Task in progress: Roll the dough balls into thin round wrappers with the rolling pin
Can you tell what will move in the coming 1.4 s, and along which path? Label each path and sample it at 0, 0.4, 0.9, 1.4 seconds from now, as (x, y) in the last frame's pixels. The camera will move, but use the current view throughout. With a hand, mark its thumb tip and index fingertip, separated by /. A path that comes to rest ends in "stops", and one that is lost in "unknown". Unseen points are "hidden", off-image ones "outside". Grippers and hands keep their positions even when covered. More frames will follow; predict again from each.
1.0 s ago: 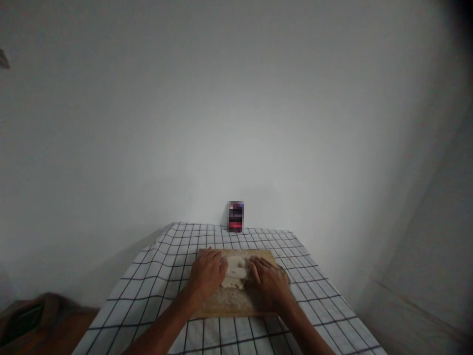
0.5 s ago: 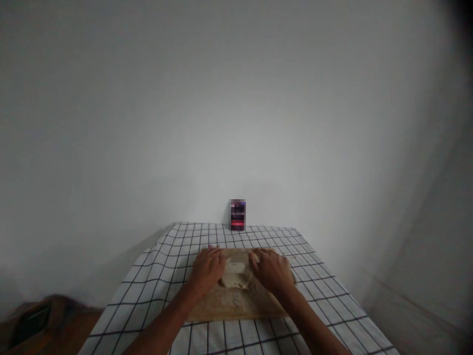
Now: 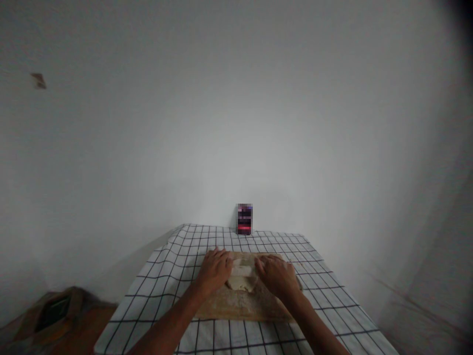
wooden rolling pin: (243, 271) (243, 285) (246, 267) (244, 276)
left hand: (227, 261)/(233, 260) (225, 279)/(233, 264) unknown
right hand: (258, 258)/(260, 266) (258, 280)/(257, 283) (258, 254)/(262, 264) unknown

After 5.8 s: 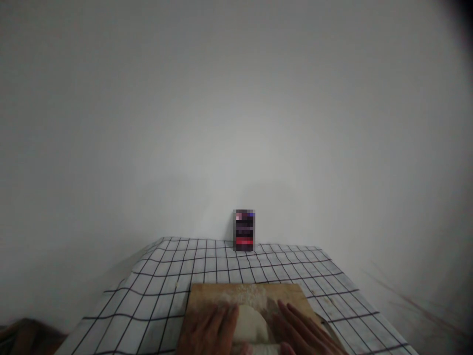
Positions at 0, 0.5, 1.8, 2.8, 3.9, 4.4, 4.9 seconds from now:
wooden rolling pin: (259, 350) (250, 318) (250, 311) (256, 333) (253, 300) (252, 303) (252, 309)
flattened piece of dough: (250, 330) (250, 344) (249, 338) (251, 348) (249, 331) (250, 336) (251, 336)
left hand: (234, 347)/(242, 307) (239, 291)/(236, 296) (233, 275)/(230, 280) (236, 298)/(236, 292) unknown

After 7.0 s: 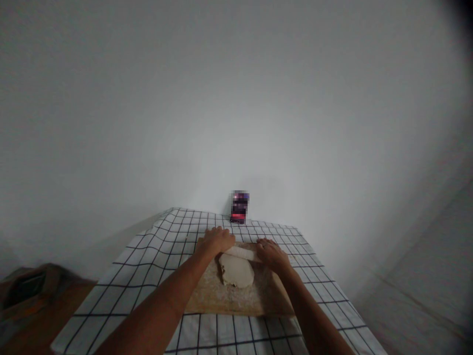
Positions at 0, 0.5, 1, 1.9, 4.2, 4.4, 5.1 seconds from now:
wooden rolling pin: (241, 252) (242, 256) (244, 266) (242, 254) (241, 254) (241, 256) (242, 264)

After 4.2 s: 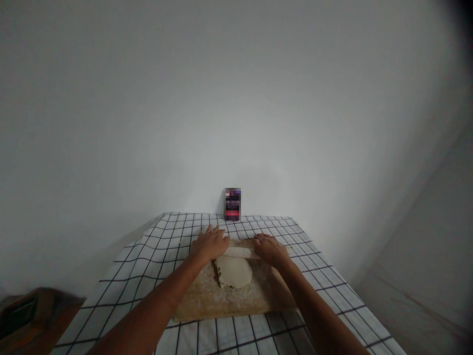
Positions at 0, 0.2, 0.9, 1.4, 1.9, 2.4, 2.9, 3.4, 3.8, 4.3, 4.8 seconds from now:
wooden rolling pin: (238, 252) (238, 255) (239, 263) (240, 257) (238, 273) (238, 262) (237, 278) (238, 281) stops
left hand: (225, 238)/(227, 234) (224, 243)/(227, 237) (227, 249)/(230, 243) (225, 243)/(227, 243) (221, 264)/(224, 253) (221, 250)/(225, 239) (220, 270)/(227, 255) (220, 273)/(229, 257) (220, 272)/(228, 257) (222, 268)/(227, 255) (223, 270)/(227, 257)
right hand: (257, 242)/(254, 244) (257, 247)/(255, 252) (256, 252)/(253, 254) (257, 253)/(254, 252) (255, 264)/(251, 269) (254, 252)/(251, 258) (255, 267)/(251, 272) (256, 272)/(251, 268) (257, 273)/(251, 267) (258, 273)/(250, 268) (258, 276)/(249, 271)

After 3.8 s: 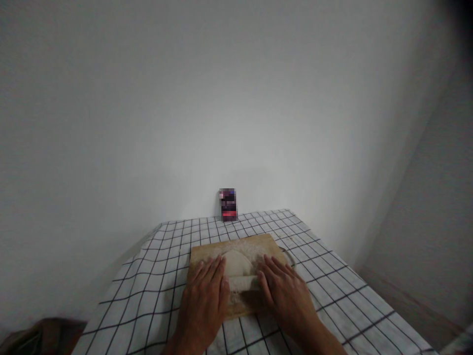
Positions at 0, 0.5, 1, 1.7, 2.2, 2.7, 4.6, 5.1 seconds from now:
wooden rolling pin: (242, 283) (245, 282) (244, 281) (244, 270) (246, 271) (243, 270) (239, 257) (242, 261)
left hand: (223, 275)/(230, 258) (224, 270)/(229, 256) (225, 272)/(228, 258) (227, 259)/(229, 263) (228, 260)/(229, 267) (225, 256)/(225, 260) unknown

